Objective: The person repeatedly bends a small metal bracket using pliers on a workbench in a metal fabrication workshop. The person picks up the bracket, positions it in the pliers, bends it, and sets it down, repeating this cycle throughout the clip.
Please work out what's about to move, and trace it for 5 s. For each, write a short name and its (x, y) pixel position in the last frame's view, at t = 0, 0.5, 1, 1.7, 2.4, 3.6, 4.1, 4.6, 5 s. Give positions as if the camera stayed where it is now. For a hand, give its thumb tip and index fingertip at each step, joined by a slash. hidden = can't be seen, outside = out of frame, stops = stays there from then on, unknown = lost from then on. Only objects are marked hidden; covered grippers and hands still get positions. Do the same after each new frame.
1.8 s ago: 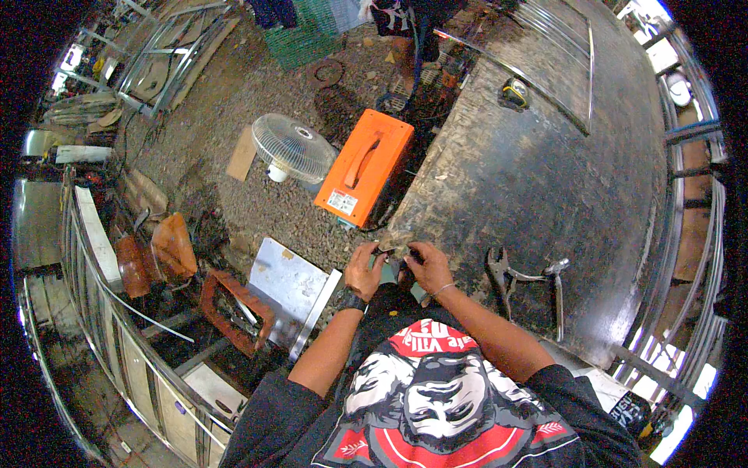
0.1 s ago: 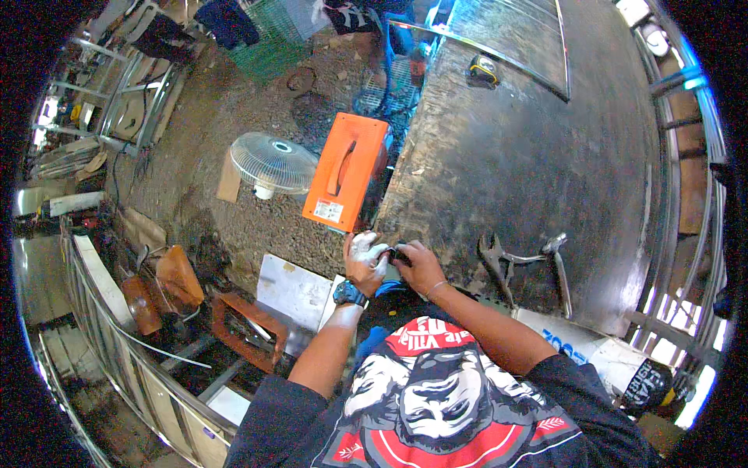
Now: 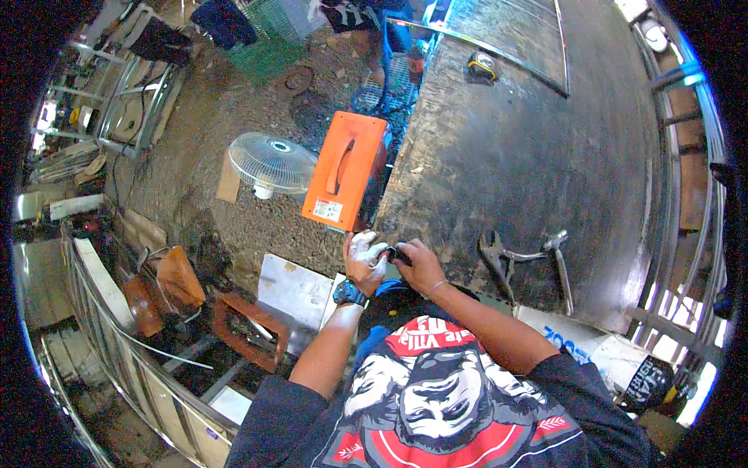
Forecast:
locking pliers: (493, 260) (493, 260) (493, 260) (488, 249) (601, 258) (579, 302) (591, 306) (591, 304) (589, 299)
small bent metal bracket: (387, 250) (384, 253) (386, 254) (393, 240) (511, 239) (591, 283) (587, 275) stops
left hand: (386, 253)/(385, 246) (380, 253)/(382, 244) (378, 255)/(383, 245) (388, 245)/(390, 235) (505, 243)/(512, 225) (580, 290)/(595, 272) (592, 309)/(596, 274) (590, 287)/(592, 270) (597, 303)/(599, 263)
right hand: (398, 261)/(399, 245) (410, 264)/(412, 250) (395, 272)/(395, 255) (477, 270)/(503, 239) (590, 290)/(568, 234) (554, 329)/(558, 302) (567, 330)/(571, 298) (566, 331)/(569, 301) (563, 325)/(570, 293)

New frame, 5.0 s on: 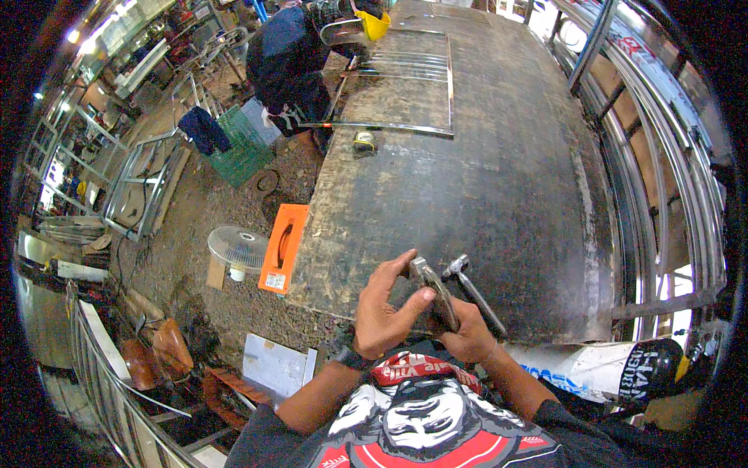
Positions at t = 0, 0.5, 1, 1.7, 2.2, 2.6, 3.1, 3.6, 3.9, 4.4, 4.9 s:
locking pliers: (437, 294) (436, 298) (433, 298) (430, 309) (428, 310) (423, 315) (418, 306) (408, 316) (410, 322) stops
small bent metal bracket: (417, 264) (415, 267) (409, 271) (408, 283) (406, 283) (401, 288) (391, 274) (378, 285) (378, 293) (384, 296) (383, 299)
left hand: (427, 289)/(413, 252) (422, 285)/(409, 252) (413, 279)/(413, 256) (416, 293)/(420, 283) (411, 288)/(414, 282) (407, 292)/(408, 286) (395, 276)/(397, 274) (382, 286)/(383, 286) (383, 298)/(386, 291) (390, 303)/(391, 294) (391, 309)/(394, 298)
right hand: (430, 330)/(422, 295) (432, 331)/(423, 310) (424, 333)/(417, 311) (421, 336)/(418, 337) (421, 345)/(419, 342) (419, 352)/(424, 352) (427, 354)/(427, 343) (418, 355)/(417, 343) (419, 359)/(410, 344) (418, 361)/(409, 349) (406, 360)/(400, 348)

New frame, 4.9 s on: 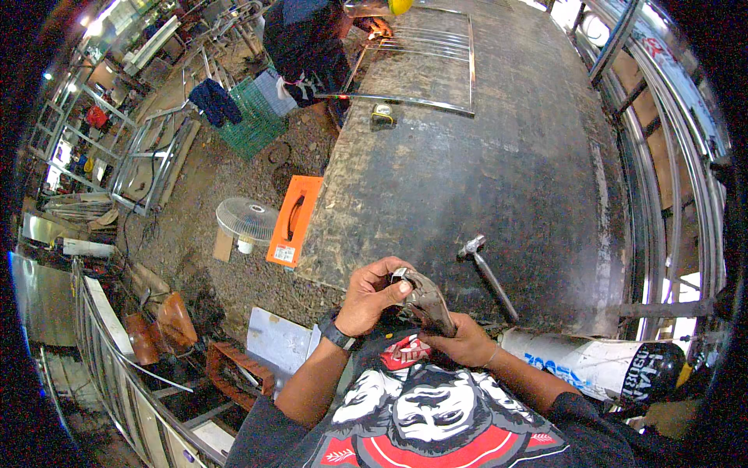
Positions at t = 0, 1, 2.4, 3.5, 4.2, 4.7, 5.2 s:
locking pliers: (428, 304) (437, 296) (367, 271) (357, 262) (351, 259) (381, 258) (403, 271)
steel hammer: (487, 275) (487, 275) (488, 257) (395, 144) (397, 133) (470, 238) (482, 258)
small bent metal bracket: (400, 275) (410, 268) (373, 231) (371, 229) (363, 225) (384, 236) (398, 243)
left hand: (409, 285)/(412, 274) (422, 275)/(419, 259) (391, 299)/(382, 289) (373, 290)/(370, 285) (373, 286)/(367, 282) (393, 277)/(397, 275) (422, 290)/(418, 277)
right hand: (420, 341)/(413, 327) (426, 329)/(421, 310) (486, 264)/(493, 255) (430, 188)/(417, 144) (430, 176)/(418, 128) (467, 248)/(472, 228) (475, 262)/(481, 248)

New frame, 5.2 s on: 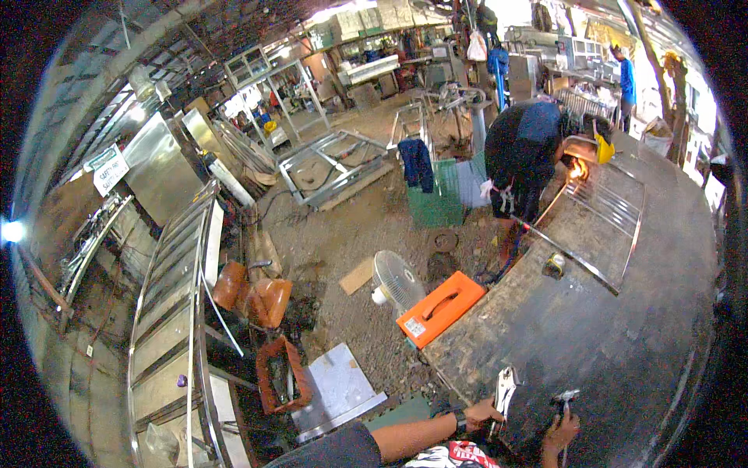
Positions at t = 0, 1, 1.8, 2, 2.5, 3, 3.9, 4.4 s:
locking pliers: (504, 395) (508, 395) (540, 395) (550, 401) (546, 397) stops
small bent metal bracket: (514, 372) (516, 371) (457, 374) (441, 374) (423, 353) (433, 355) stops
small dark metal piece: (532, 363) (532, 363) (532, 363) (532, 363) (516, 351) (425, 315) (413, 301) (419, 301)
left hand: (506, 418)/(509, 406) (509, 405)/(509, 391) (477, 393)/(481, 387) (442, 378)/(446, 375) (425, 364)/(422, 343) (435, 360)/(433, 348) stops
right hand: (555, 418)/(566, 409) (504, 414)/(500, 410) (535, 424)/(543, 424) (539, 428)/(547, 430) (528, 389)/(539, 389) (453, 360)/(451, 360) (443, 358)/(442, 353) (443, 359)/(447, 348)

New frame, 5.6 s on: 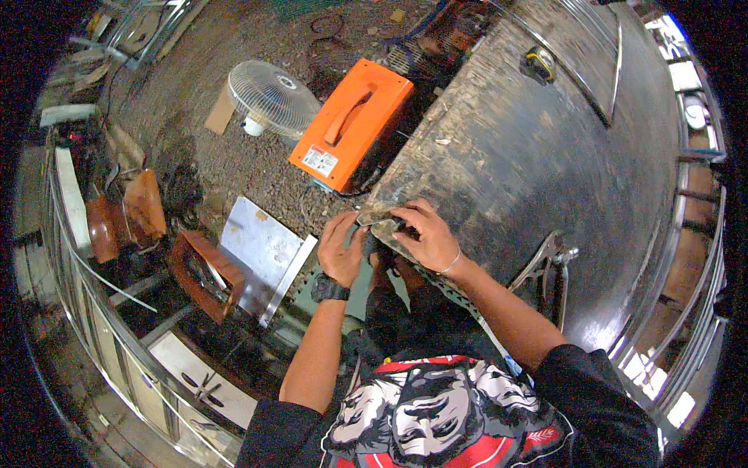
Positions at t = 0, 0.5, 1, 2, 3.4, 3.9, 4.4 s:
small dark metal piece: (404, 227) (404, 240) (400, 243) (406, 244) (401, 244) (398, 238) (400, 229)
right hand: (398, 237)/(395, 212) (392, 243)/(398, 220) (388, 247)/(401, 228) (394, 249)/(406, 229) (391, 247)/(401, 225) stops

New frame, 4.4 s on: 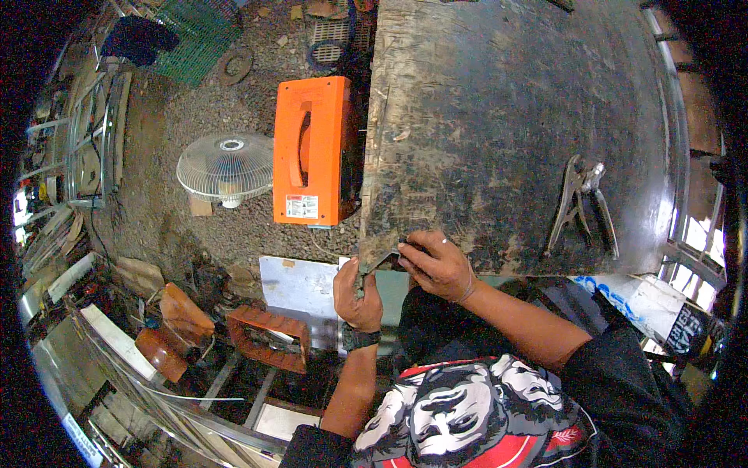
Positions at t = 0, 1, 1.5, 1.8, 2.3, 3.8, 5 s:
locking pliers: (569, 201) (569, 201) (569, 201) (569, 201) (569, 201) (634, 366) (587, 439)
small bent metal bracket: (379, 262) (374, 264) (383, 251) (392, 240) (439, 243) (614, 326) (569, 425)
small dark metal piece: (408, 247) (408, 248) (418, 248) (455, 229) (525, 212) hidden hidden
left hand: (368, 274)/(355, 262) (362, 276)/(351, 262) (376, 264)/(363, 256) (385, 253)/(370, 243) (438, 252)/(427, 234) (607, 333)/(618, 313) (568, 441)/(589, 427)
right hand: (405, 264)/(403, 247) (409, 267)/(405, 248) (412, 250)/(410, 233) (453, 228)/(453, 213) (517, 213)/(530, 193) (595, 398)/(580, 369) (553, 450)/(543, 431)

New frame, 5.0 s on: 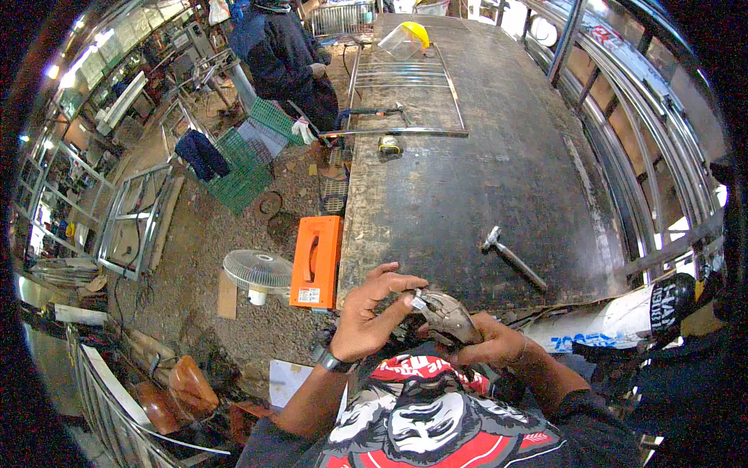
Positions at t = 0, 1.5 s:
locking pliers: (448, 318) (458, 337)
small bent metal bracket: (418, 302) (433, 323)
left hand: (413, 302)/(420, 287) (440, 339)/(434, 311)
right hand: (450, 362)/(434, 346) (452, 376)/(444, 366)

